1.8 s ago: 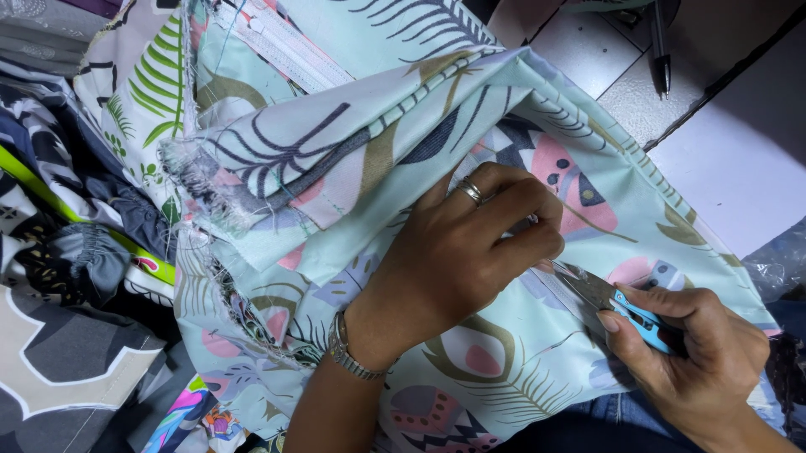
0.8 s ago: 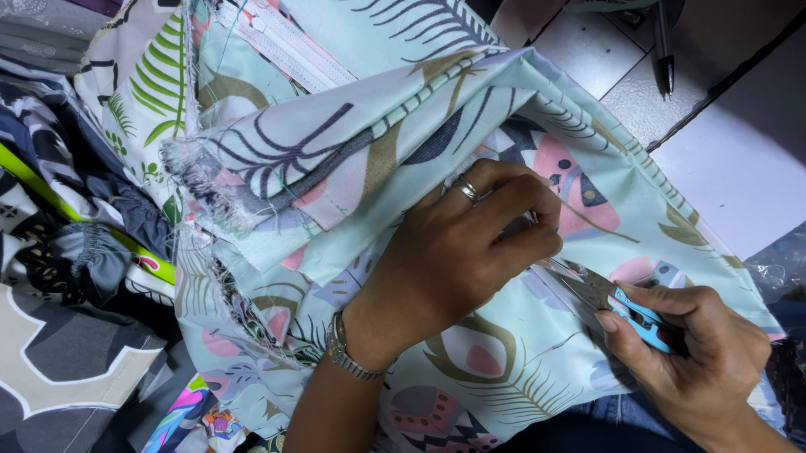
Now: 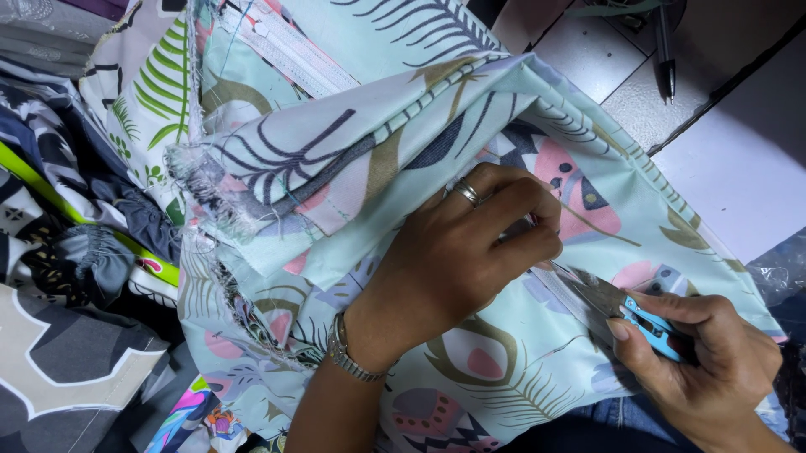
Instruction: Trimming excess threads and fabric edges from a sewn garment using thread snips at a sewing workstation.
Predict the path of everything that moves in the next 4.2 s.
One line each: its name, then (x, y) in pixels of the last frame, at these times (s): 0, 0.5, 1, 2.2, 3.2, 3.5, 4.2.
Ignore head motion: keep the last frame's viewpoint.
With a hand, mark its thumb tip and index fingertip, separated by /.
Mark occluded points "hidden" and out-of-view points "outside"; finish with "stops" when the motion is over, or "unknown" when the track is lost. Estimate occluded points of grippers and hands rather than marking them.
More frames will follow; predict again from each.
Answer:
blue-handled thread snips: (627, 308) (618, 300) (630, 293) (614, 280) (608, 276) (610, 276) (604, 272)
mint feather-print sewn fabric: (413, 226) (406, 228) (401, 218) (398, 215) (395, 219) stops
left hand: (518, 209)/(534, 251) (517, 209)/(532, 251) (522, 202)/(536, 234) (516, 220)/(526, 235) (516, 212)/(503, 237) (518, 212)/(504, 238) (497, 203)/(500, 230)
right hand: (618, 323)/(650, 300) (608, 314)/(641, 291) (624, 311)/(658, 288) (606, 295)/(639, 278) (598, 294)/(634, 275) (601, 296)/(638, 276) (598, 288)/(630, 268)

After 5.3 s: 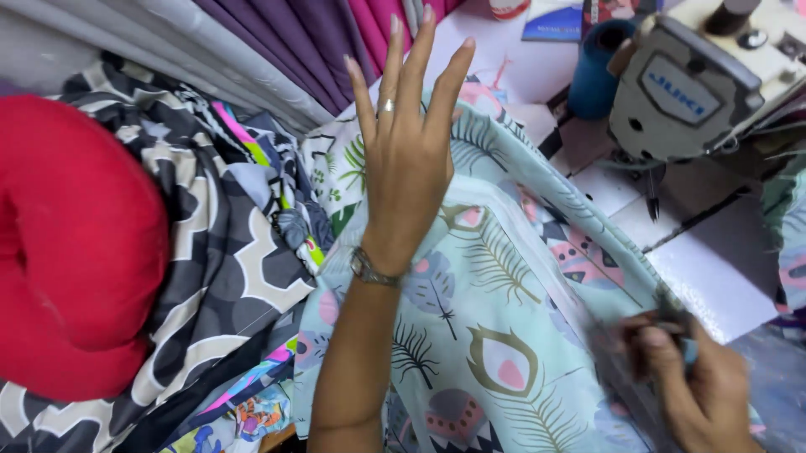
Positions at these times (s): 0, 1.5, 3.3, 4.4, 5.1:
blue-handled thread snips: (676, 327) (788, 389) hidden hidden (648, 305)
mint feather-print sewn fabric: (504, 302) (517, 300) (306, 430) (440, 362) (545, 249)
left hand: (451, 105)/(472, 54) (524, 117)/(551, 117) outside/(98, 368) unknown
right hand: (654, 328)/(637, 320) (717, 374)/(747, 358) unknown

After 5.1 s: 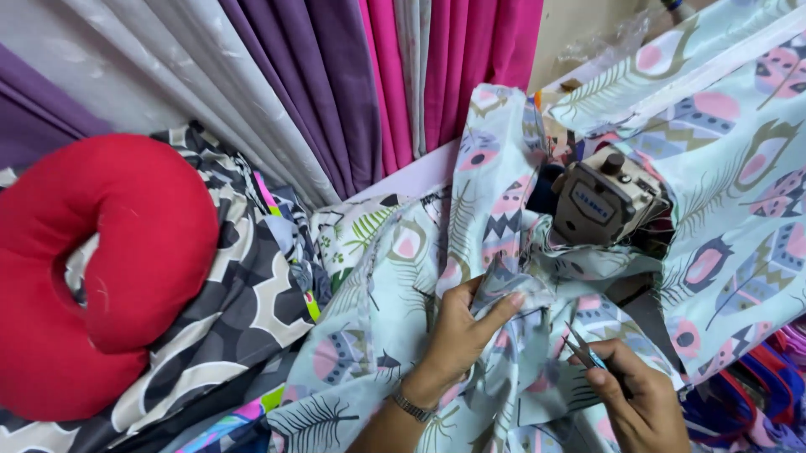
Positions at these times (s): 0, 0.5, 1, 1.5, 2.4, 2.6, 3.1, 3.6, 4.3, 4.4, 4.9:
blue-handled thread snips: (589, 357) (578, 367) (593, 366) (602, 370) (607, 375) (612, 379) (607, 377) (608, 380) (602, 393) (581, 383) (580, 390)
mint feather-print sewn fabric: (516, 296) (503, 303) (501, 299) (505, 301) (494, 303) (496, 303) (498, 302) (499, 303) (493, 304) stops
left hand: (519, 297)/(521, 292) (518, 323)/(514, 331) (506, 312)/(480, 347) (515, 320)/(482, 357) (513, 324)/(479, 359) (515, 326)/(481, 360) (513, 325)/(485, 360) (514, 326)/(477, 361) (508, 323)/(474, 359) (508, 326)/(470, 361) (508, 327)/(468, 365)
right hand: (591, 359)/(574, 360) (559, 369)/(567, 378) (580, 368)/(584, 373) (581, 374)/(595, 371) (580, 373)/(604, 370) (585, 374)/(607, 381) (589, 376)/(605, 382) (586, 378)/(606, 379) (596, 394)/(602, 399) (592, 386)/(588, 427) (587, 381)/(591, 433)

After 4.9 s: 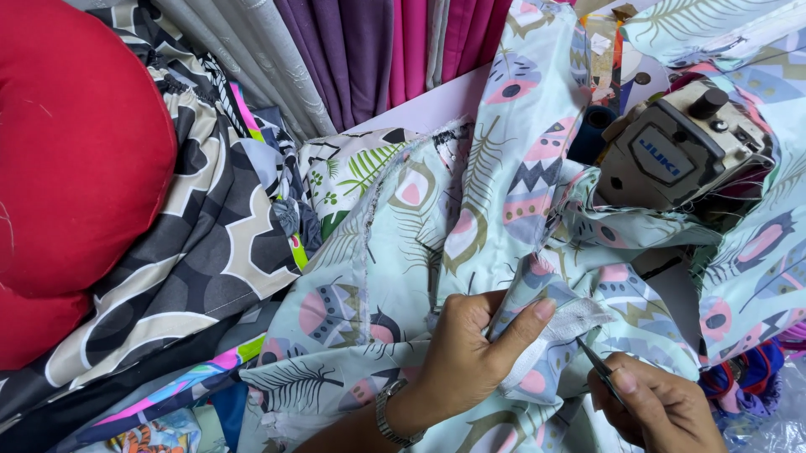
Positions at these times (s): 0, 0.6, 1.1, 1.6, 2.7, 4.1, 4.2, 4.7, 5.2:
blue-handled thread snips: (602, 371) (598, 355) (601, 353) (598, 355) (600, 359) (597, 357) (600, 358) (596, 360) (594, 351)
mint feather-print sewn fabric: (529, 277) (531, 280) (535, 279) (538, 285) stops
left hand: (549, 306)/(493, 346) (554, 316)/(505, 348) (559, 325)/(529, 343) (560, 324)/(528, 346) (567, 322)/(563, 322) (558, 338)/(551, 334) (567, 332)/(564, 318) (569, 325)/(563, 322) (558, 330)/(547, 325)
right hand: (614, 364)/(607, 416) (609, 353)/(616, 406) (615, 351)/(616, 405) (610, 353)/(603, 404) (612, 358)/(604, 406) (604, 357)/(617, 409) (609, 358)/(616, 409) (606, 357)/(603, 405) (601, 348)/(597, 394)

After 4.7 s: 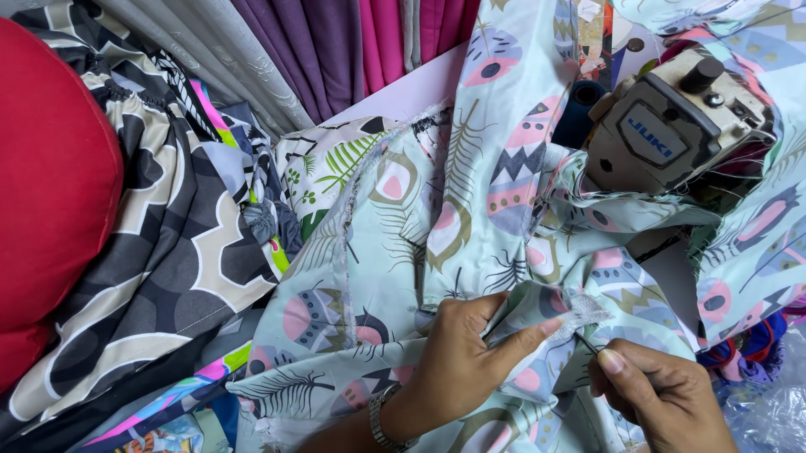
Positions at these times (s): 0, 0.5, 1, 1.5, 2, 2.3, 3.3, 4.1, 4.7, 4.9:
blue-handled thread snips: (592, 349) (588, 342) (590, 342) (590, 344) (593, 347) (595, 351) (591, 356) (600, 368) (603, 370) (611, 378)
left hand: (557, 325)/(551, 320) (547, 328)/(534, 323) (554, 325)/(555, 305) (555, 335)/(518, 345) (561, 332)/(536, 335) (561, 334)/(547, 333) (554, 336)/(551, 324) (559, 353)/(554, 335) (555, 341)/(530, 349) (559, 341)/(573, 329)
right hand: (602, 346)/(600, 395) (595, 339)/(593, 386) (599, 340)/(601, 390) (596, 342)/(596, 391) (602, 345)/(603, 384) (602, 348)/(610, 387) (604, 354)/(613, 405) (612, 365)/(601, 410) (615, 361)/(586, 408) (620, 362)/(588, 407)

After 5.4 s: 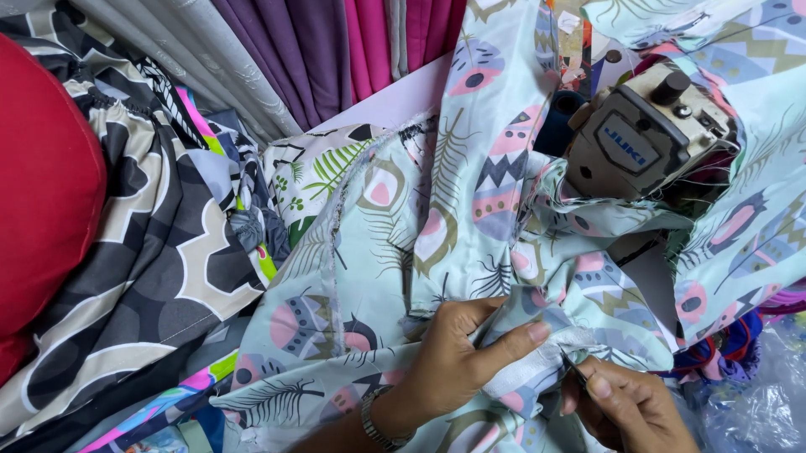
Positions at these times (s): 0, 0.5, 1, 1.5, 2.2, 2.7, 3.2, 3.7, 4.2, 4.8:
blue-handled thread snips: (581, 375) (579, 371) (578, 358) (581, 359) (581, 358) (663, 375) (646, 329) (645, 341) (619, 382) (627, 390)
left hand: (545, 328)/(515, 351) (549, 329)/(523, 348) (553, 333)/(556, 325) (546, 325)/(531, 335) (554, 335)/(549, 334) (568, 353)/(565, 316) (561, 356)/(555, 328) (568, 352)/(568, 317) (547, 339)/(547, 315) (545, 314)/(534, 313)
right hand: (591, 371)/(563, 411) (591, 367)/(563, 403) (590, 354)/(571, 406) (593, 356)/(578, 409) (595, 357)/(579, 410) (604, 365)/(636, 323) (606, 321)/(601, 319) (591, 331)/(593, 327) (572, 351)/(575, 354) (599, 385)/(583, 358)

